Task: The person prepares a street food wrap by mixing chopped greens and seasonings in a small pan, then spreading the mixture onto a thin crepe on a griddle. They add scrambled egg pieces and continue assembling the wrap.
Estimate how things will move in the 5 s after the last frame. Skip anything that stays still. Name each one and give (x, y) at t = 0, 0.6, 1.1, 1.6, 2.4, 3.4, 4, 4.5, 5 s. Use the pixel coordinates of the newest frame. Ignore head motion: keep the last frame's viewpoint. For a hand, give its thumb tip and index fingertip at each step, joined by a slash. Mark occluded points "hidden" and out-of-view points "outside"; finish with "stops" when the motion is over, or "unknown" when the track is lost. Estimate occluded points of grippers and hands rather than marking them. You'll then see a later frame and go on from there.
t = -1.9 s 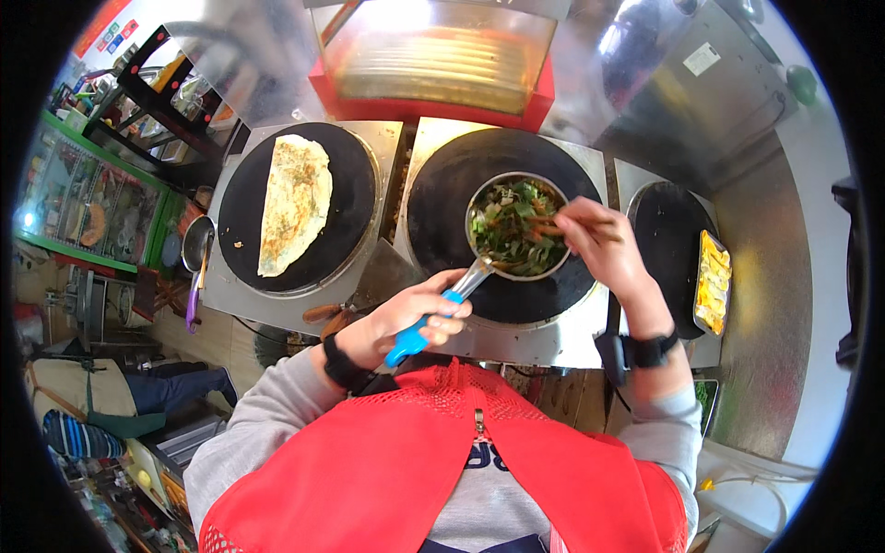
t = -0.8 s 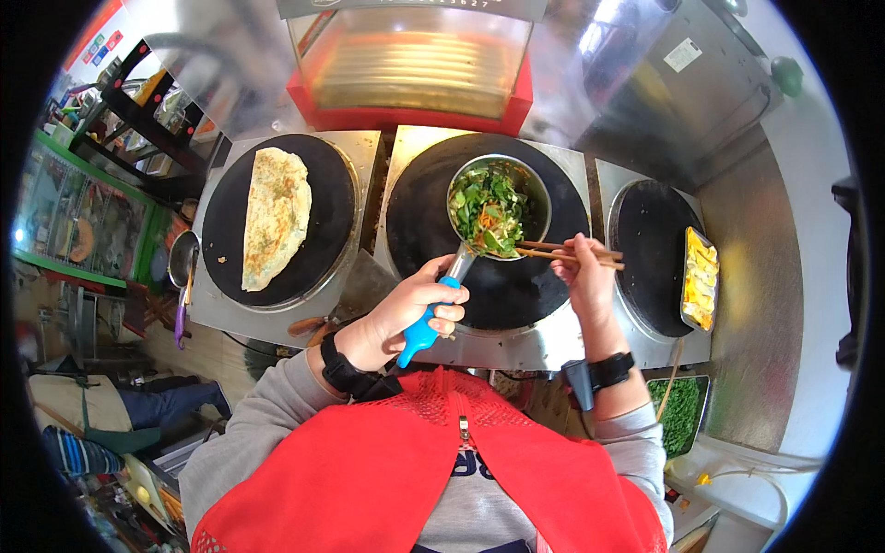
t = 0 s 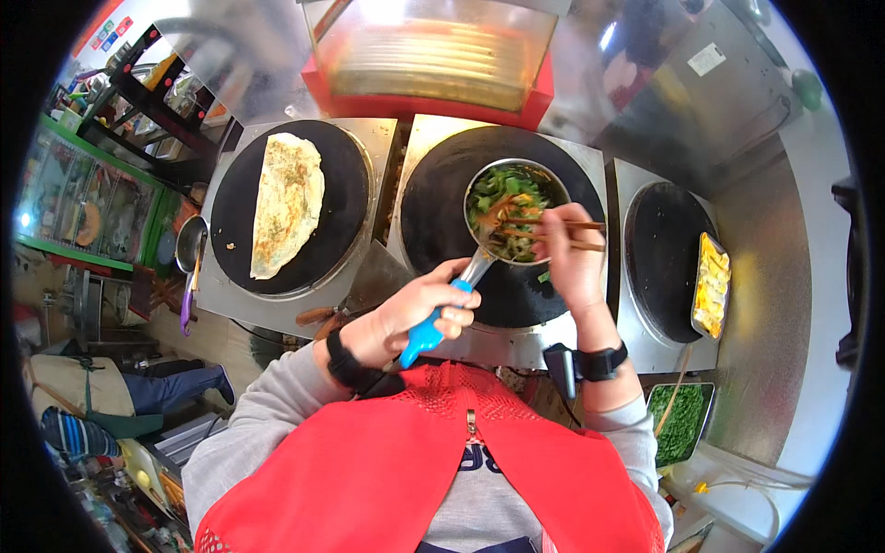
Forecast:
pair of brown wooden chopsticks: (553, 232) (600, 253) (600, 234) (586, 229) (549, 247) (567, 243) (587, 283) (586, 288) (578, 276)
right hand: (558, 222)/(556, 237) (576, 231)/(574, 243) (590, 219)/(587, 233) (579, 219)/(577, 229) (562, 243)/(561, 241) (566, 266)/(565, 260) stops

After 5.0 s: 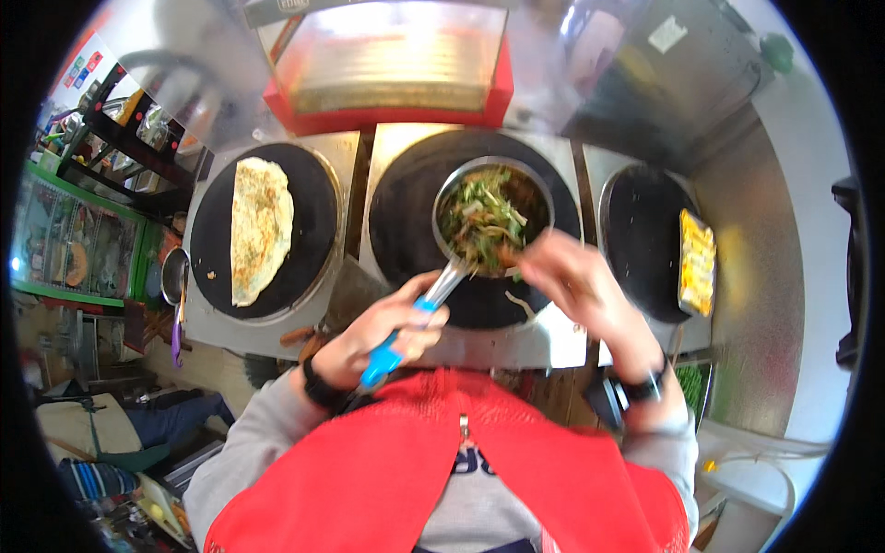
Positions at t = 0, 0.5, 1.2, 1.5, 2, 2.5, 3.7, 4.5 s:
steel saucepan with blue handle: (491, 221) (492, 212) (492, 210) (489, 208) (458, 206) (471, 213) (473, 216) (454, 219)
pair of brown wooden chopsticks: (546, 272) (543, 247) (534, 248) (537, 219) (543, 213) (532, 245) (551, 259) (546, 246)
left hand: (423, 316)/(450, 274) (423, 308)/(449, 268) (425, 310)/(451, 266) (422, 306)/(445, 269) (411, 301)/(426, 257) (438, 295)/(453, 262) (442, 303)/(450, 267) (427, 301)/(443, 264)
right hand: (532, 266)/(535, 258) (530, 252)/(530, 247) (529, 252)/(534, 248) (522, 237)/(527, 236) (547, 183)/(549, 199) (549, 221)/(544, 227) (576, 244)/(565, 251) (529, 215)/(529, 227)

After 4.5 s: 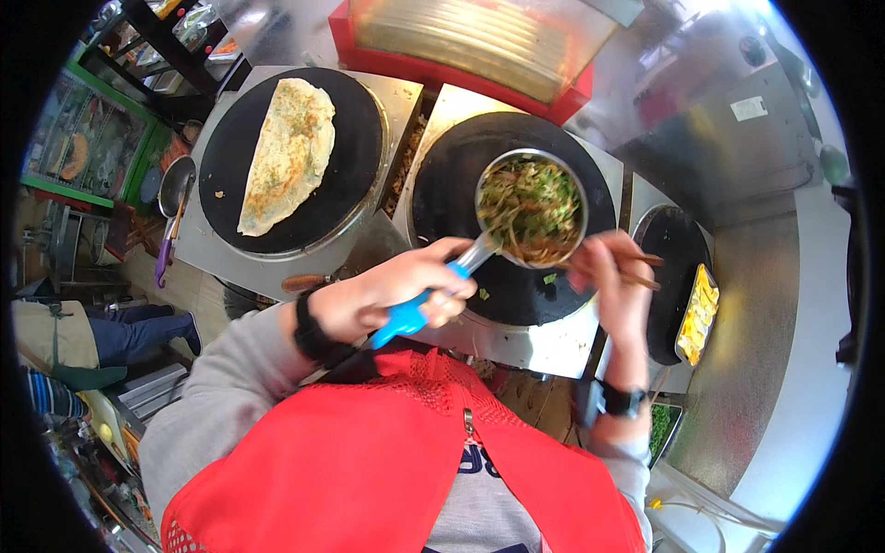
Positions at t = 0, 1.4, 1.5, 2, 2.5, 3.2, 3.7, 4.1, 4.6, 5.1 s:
steel saucepan with blue handle: (528, 212) (532, 222) (549, 222) (537, 223) (536, 224) (554, 228) (554, 216) (537, 215) (564, 217) (543, 217)
pair of brown wooden chopsticks: (602, 265) (603, 285) (601, 256) (597, 250) (619, 247) (624, 257) (602, 239) (627, 206) (627, 261) (600, 243)
left hand: (480, 289)/(498, 253) (485, 297)/(498, 261) (483, 299)/(500, 262) (470, 305)/(494, 266) (465, 296)/(484, 256) (488, 303)/(505, 268) (478, 293)/(498, 259) (465, 285)/(488, 248) (498, 294)/(518, 260) (481, 295)/(500, 259)
right hand: (595, 231)/(590, 242) (608, 251)/(599, 260) (619, 245)/(609, 254) (594, 241)/(589, 248) (625, 227)/(617, 235) (614, 246)/(605, 254) (609, 233)/(604, 241) (623, 187)/(619, 198) (641, 253)/(629, 256) (615, 256)/(608, 254)

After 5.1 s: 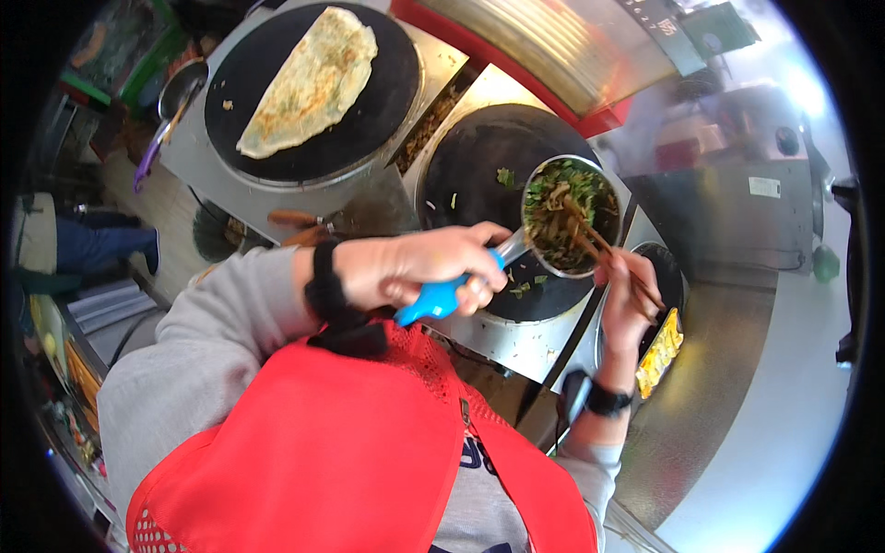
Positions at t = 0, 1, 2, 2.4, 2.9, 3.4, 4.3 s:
steel saucepan with blue handle: (568, 218) (569, 210) (579, 218) (582, 224) (572, 214) (574, 200) (576, 238)
pair of brown wooden chopsticks: (608, 259) (612, 250) (631, 295) (642, 273) (644, 274) (602, 265) (631, 185)
left hand: (490, 277)/(511, 247) (492, 265)/(520, 240) (495, 263)/(528, 239) (477, 258)/(508, 236) (481, 262)/(509, 232) (489, 263)/(511, 220) (486, 281)/(510, 249)
right hand: (619, 275)/(613, 271) (610, 287)/(606, 279) (616, 279)/(617, 277) (623, 266)/(622, 266) (625, 256)/(625, 258) (625, 251)/(613, 257) (615, 186)/(614, 197)

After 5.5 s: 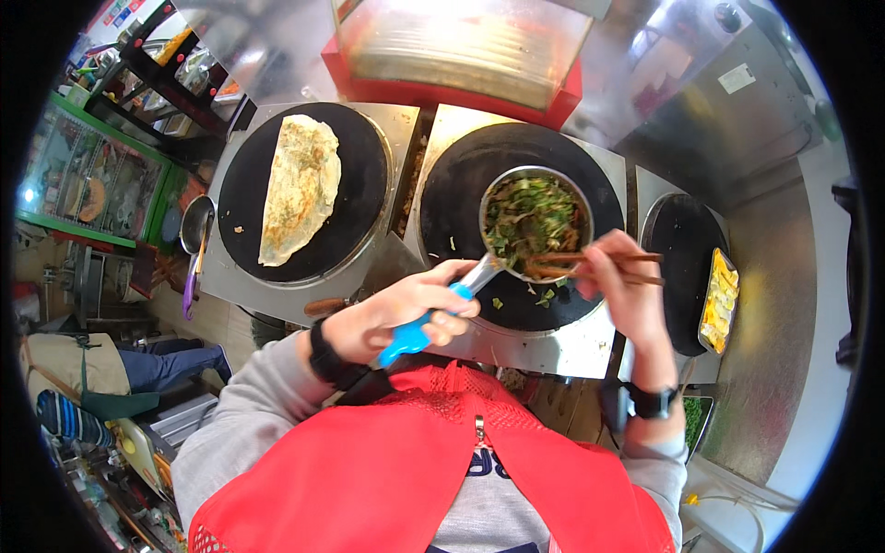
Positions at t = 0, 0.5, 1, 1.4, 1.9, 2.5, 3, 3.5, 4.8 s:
steel saucepan with blue handle: (532, 228) (550, 240) (550, 219) (536, 226) (301, 196) (114, 283) (194, 256) (201, 239) (201, 239)
pair of brown wooden chopsticks: (597, 267) (585, 172) (626, 270) (600, 275) (357, 213) (117, 288) (192, 273) (203, 266) (203, 266)
steel saucepan with purple handle: (198, 227) (198, 227) (198, 227) (198, 227) (198, 227) (195, 222) (222, 156) (229, 149) (229, 149)
wide metal spatula with wooden handle: (387, 267) (387, 267) (387, 267) (387, 267) (387, 267) (387, 267) (387, 267) (387, 267) (408, 284)
left hand: (479, 306)/(496, 267) (484, 312)/(504, 276) (500, 302)/(511, 265) (485, 312)/(502, 273) (271, 309)/(286, 268) (136, 342)/(134, 321) (186, 314)/(193, 293) (181, 281)/(176, 256) (352, 333)/(350, 319)
right hand: (590, 233)/(589, 246) (582, 162)/(591, 176) (637, 260)/(627, 261) (597, 256)/(592, 261) (369, 238)/(335, 201) (202, 290)/(199, 288) (211, 228)/(203, 216) (375, 328)/(394, 319) (381, 337)/(405, 345)

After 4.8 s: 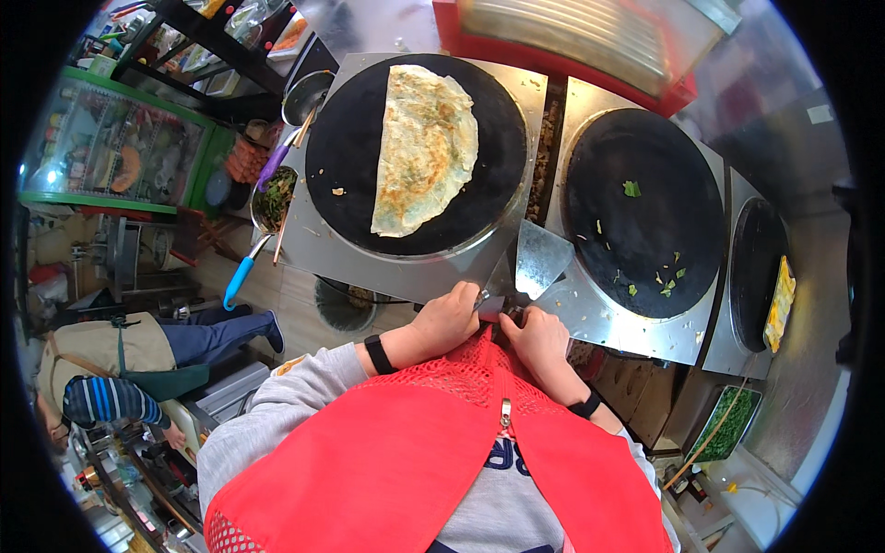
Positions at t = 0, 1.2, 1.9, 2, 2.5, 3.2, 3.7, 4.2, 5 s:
folded half-moon crepe: (423, 148) (412, 136) (403, 134) (419, 144) stops
narrow metal spatula with wooden handle: (495, 294) (392, 145) (389, 157) (402, 161) (490, 160) (764, 282) (780, 339) (799, 331) (649, 267)
wide metal spatula with wooden handle: (539, 263) (430, 177) (429, 170) (462, 188) (660, 328) (769, 365) (766, 363) (784, 349) (699, 209)
strip of cooked yellow egg: hidden hidden hidden hidden hidden (770, 335) (772, 334) (787, 306) (660, 216)
left hand: (473, 313)/(473, 297) (370, 208)/(362, 181) (360, 222)/(356, 192) (372, 231)/(368, 200) (436, 235)/(441, 202) (704, 285)/(715, 267) (754, 331)/(758, 321) (751, 331)/(764, 316) (600, 294)/(604, 300)
right hand: (504, 316)/(525, 325) (439, 203)/(451, 194) (443, 225)/(453, 210) (476, 241)/(485, 230) (643, 383)/(651, 376) (755, 377)/(752, 382) (747, 374)/(745, 379) (752, 376)/(755, 375) (728, 238)/(727, 228)

